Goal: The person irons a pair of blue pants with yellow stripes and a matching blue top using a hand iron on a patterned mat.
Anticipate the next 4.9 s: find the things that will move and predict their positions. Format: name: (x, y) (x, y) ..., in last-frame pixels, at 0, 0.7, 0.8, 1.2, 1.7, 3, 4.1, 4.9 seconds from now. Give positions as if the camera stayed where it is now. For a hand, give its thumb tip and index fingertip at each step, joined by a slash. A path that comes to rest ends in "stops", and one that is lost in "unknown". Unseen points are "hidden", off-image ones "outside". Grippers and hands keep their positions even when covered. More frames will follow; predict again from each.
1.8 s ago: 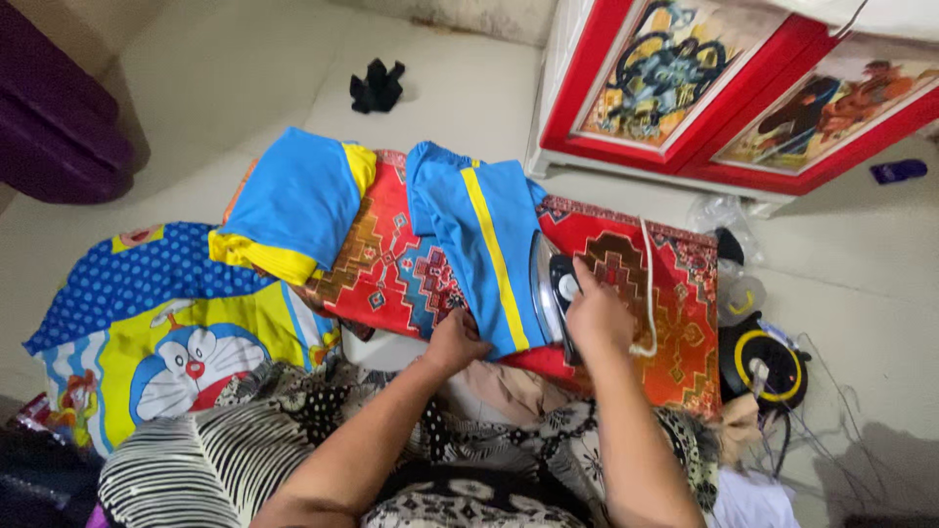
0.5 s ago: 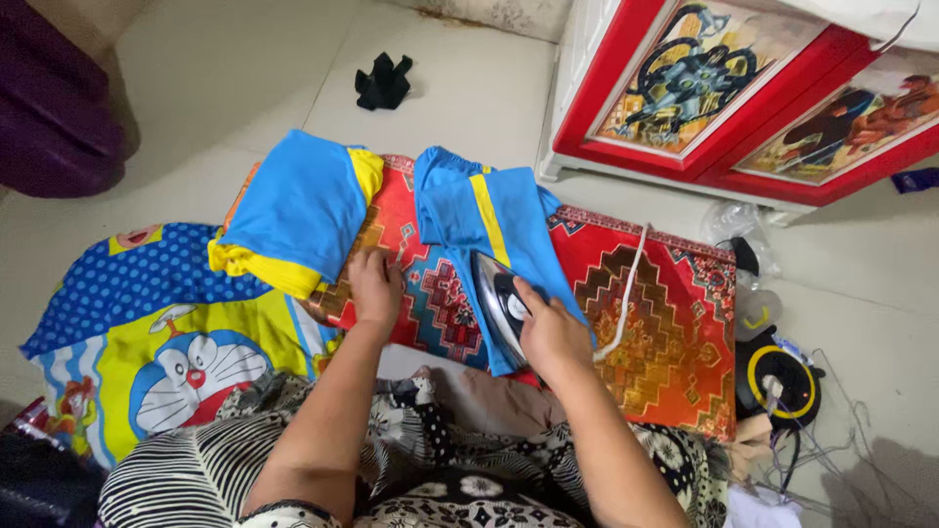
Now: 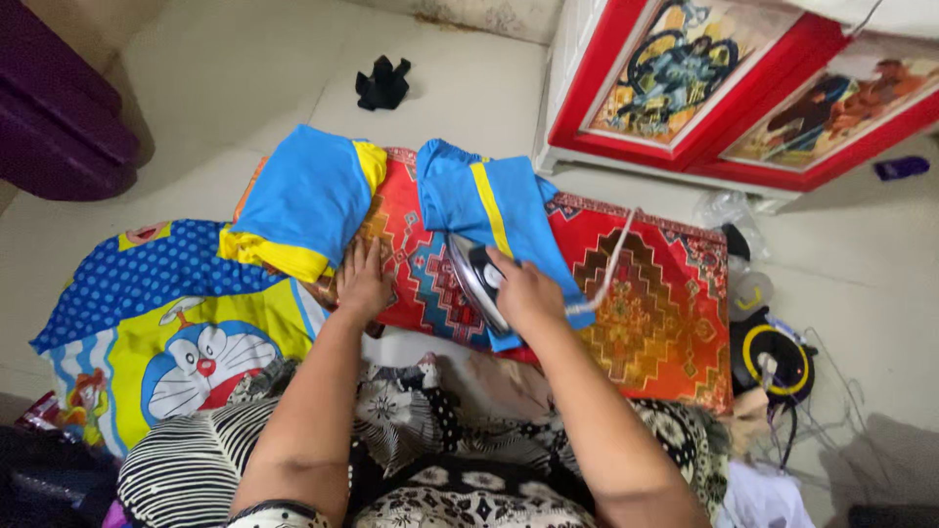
black and silver clothes iron: (481, 282) (483, 298) (503, 319) (470, 287) (514, 293) (562, 254) (572, 289) (505, 269)
left hand: (391, 276)/(374, 241) (392, 284)/(376, 244) (394, 284)/(378, 244) (392, 288)/(377, 248) (393, 289)/(379, 250) (485, 354)/(497, 325) (486, 357)/(496, 321) (485, 351)/(486, 321)
right hand: (506, 281)/(489, 248) (513, 306)/(495, 271) (536, 334)/(520, 300) (499, 289)/(484, 257) (538, 300)/(532, 263) (579, 257)/(579, 224) (592, 301)/(585, 260) (533, 274)/(520, 241)

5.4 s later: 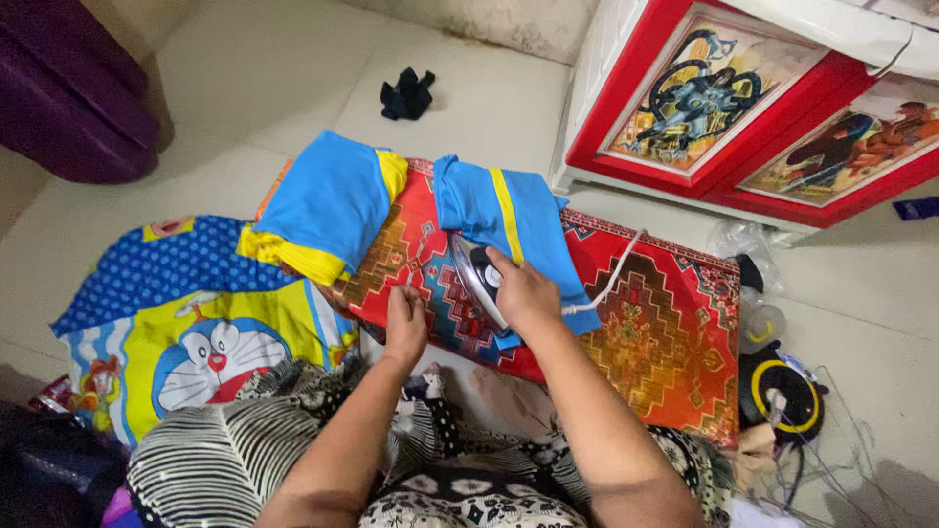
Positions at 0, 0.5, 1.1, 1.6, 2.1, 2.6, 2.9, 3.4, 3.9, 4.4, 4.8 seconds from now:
black and silver clothes iron: (481, 280) (572, 317) (686, 286) (686, 286) (671, 280) (593, 313) (536, 309) (513, 318) (500, 314) (502, 325) (494, 307)
blue pants with yellow stripe: (509, 239) (509, 239) (519, 256) (540, 285) (528, 275) stops
left hand: (419, 297)/(414, 295) (502, 363)/(513, 322) (502, 348)/(515, 330) (557, 418)/(573, 404) (461, 309)/(456, 285) (438, 301)/(440, 293) (426, 302)/(428, 292) (424, 296)/(422, 276) stops
right hand: (511, 280)/(490, 251) (595, 335)/(593, 298) (588, 333)/(608, 333) (617, 387)/(619, 376) (675, 262)/(696, 245) (616, 307)/(611, 278) (559, 315)/(553, 282) (542, 324)/(531, 292) (526, 320)/(516, 288) (529, 330)/(517, 298) (516, 310)/(507, 280)

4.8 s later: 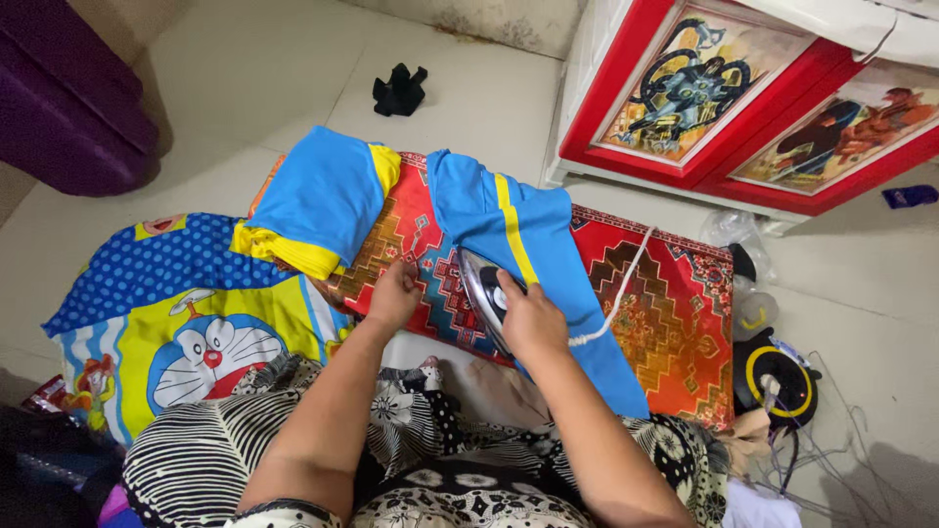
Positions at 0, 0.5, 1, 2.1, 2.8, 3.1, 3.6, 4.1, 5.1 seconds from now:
black and silver clothes iron: (490, 296) (494, 303) (545, 300) (577, 278) (589, 315) (541, 292) (512, 298) (504, 320) (569, 307)
right hand: (512, 303)/(502, 273) (514, 308)/(504, 278) (561, 310)/(559, 277) (588, 284)/(594, 252) (607, 323)/(610, 289) (566, 301)/(560, 268) (534, 323)/(525, 290) (529, 339)/(519, 304) (589, 333)/(589, 300)

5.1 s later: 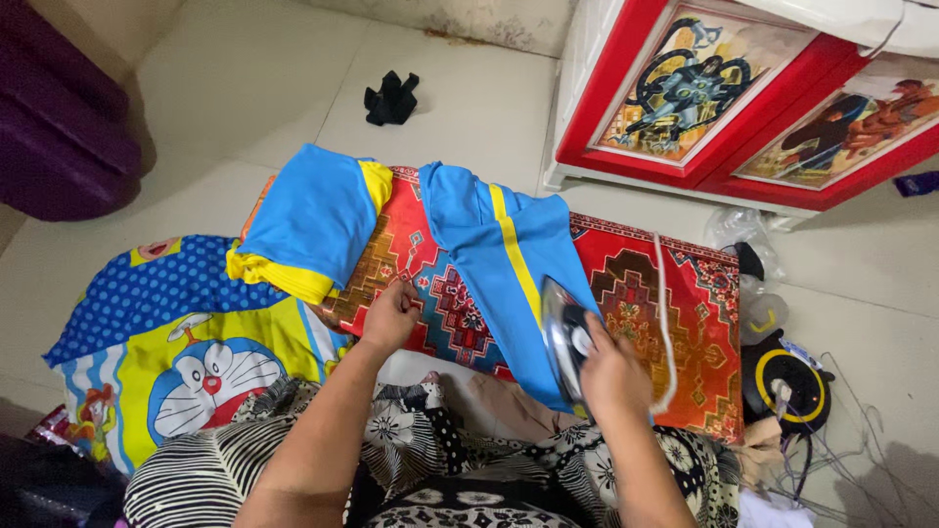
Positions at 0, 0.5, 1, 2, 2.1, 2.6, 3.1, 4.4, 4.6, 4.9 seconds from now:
black and silver clothes iron: (568, 337) (581, 292) (673, 324) (529, 280) (518, 249) (477, 280) (469, 293) (519, 259) (527, 273) (555, 266)
left hand: (415, 312)/(413, 299) (431, 333)/(430, 320) (522, 385)/(560, 374) (402, 270)/(396, 263) (402, 266)/(394, 263) (379, 273)/(379, 271) (378, 274)/(379, 272) (437, 304)/(445, 272) (433, 307)/(437, 273) (433, 306)/(433, 271)
right hand: (592, 352)/(590, 317) (602, 294)/(607, 260) (696, 327)/(710, 298) (552, 280)/(549, 248) (537, 255)/(535, 224) (502, 287)/(489, 258) (493, 309)/(480, 272) (541, 261)/(539, 229) (550, 273)/(543, 238) (579, 266)/(580, 234)

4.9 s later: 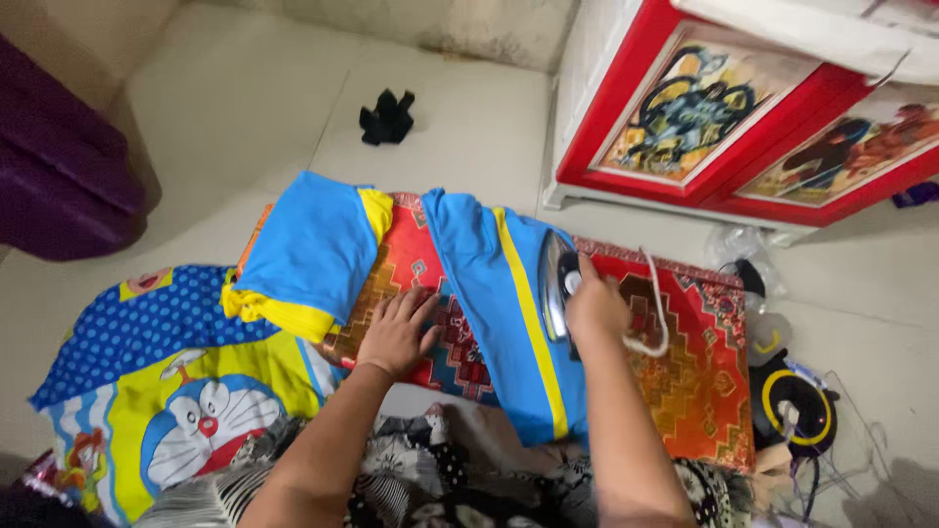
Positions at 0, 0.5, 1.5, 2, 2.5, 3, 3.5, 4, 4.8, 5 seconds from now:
black and silver clothes iron: (560, 286) (575, 313) (528, 247) (600, 321) (690, 335) (690, 335) (669, 310) (570, 324) (552, 299) (559, 337)
blue pants with yellow stripe: (516, 305) (516, 305) (516, 305) (516, 305) (544, 334) (550, 354) (532, 364) (518, 354) stops
left hand: (435, 329)/(435, 293) (432, 319)/(423, 282) (428, 310)/(420, 281) (444, 324)/(434, 307) (514, 362)/(484, 343) (511, 374)/(514, 357) (457, 369)/(441, 359) (435, 339)/(419, 295) (433, 346)/(421, 299) (430, 345)/(417, 297)
right hand: (585, 287)/(585, 253) (593, 322)/(597, 286) (554, 246)/(548, 212) (629, 341)/(628, 302) (594, 375)/(628, 369) (596, 406)/(591, 387) (682, 315)/(708, 292) (599, 328)/(596, 296) (567, 289)/(575, 260) (579, 344)/(580, 311)

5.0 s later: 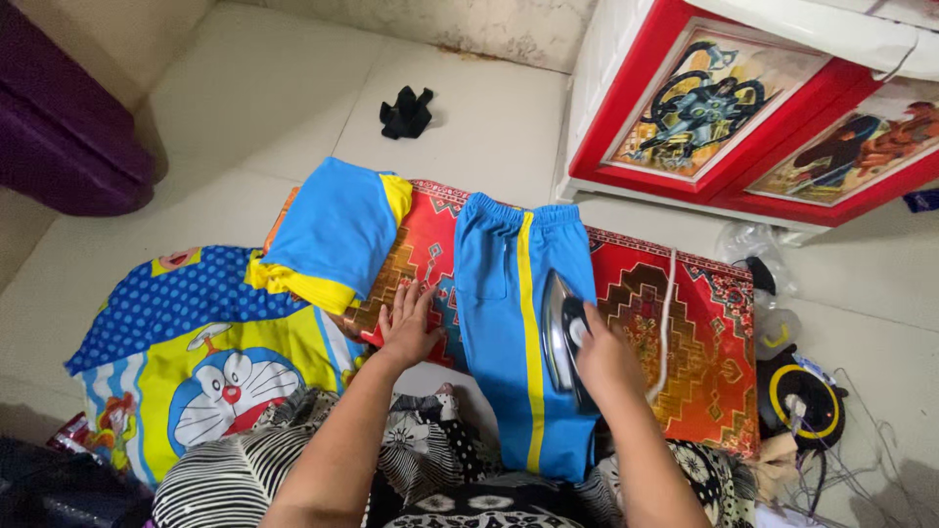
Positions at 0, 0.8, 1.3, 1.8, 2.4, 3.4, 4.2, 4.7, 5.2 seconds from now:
black and silver clothes iron: (566, 331) (497, 343) (489, 371) (486, 377) (486, 367) (539, 325) (583, 368) (587, 317) (686, 357)
left hand: (442, 336)/(432, 290) (417, 312)/(398, 281) (394, 294)/(394, 276) (387, 293)/(395, 276) (395, 291)/(396, 274) (443, 324)/(414, 281) (446, 326)/(421, 286) (433, 337)/(415, 341) (514, 405)/(505, 382)
right hand: (585, 338)/(588, 306) (515, 353)/(508, 322) (508, 384)/(499, 351) (504, 385)/(496, 354) (506, 376)/(496, 346) (555, 317)/(555, 288) (598, 365)/(604, 333) (605, 317)/(607, 287) (576, 323)/(590, 304)

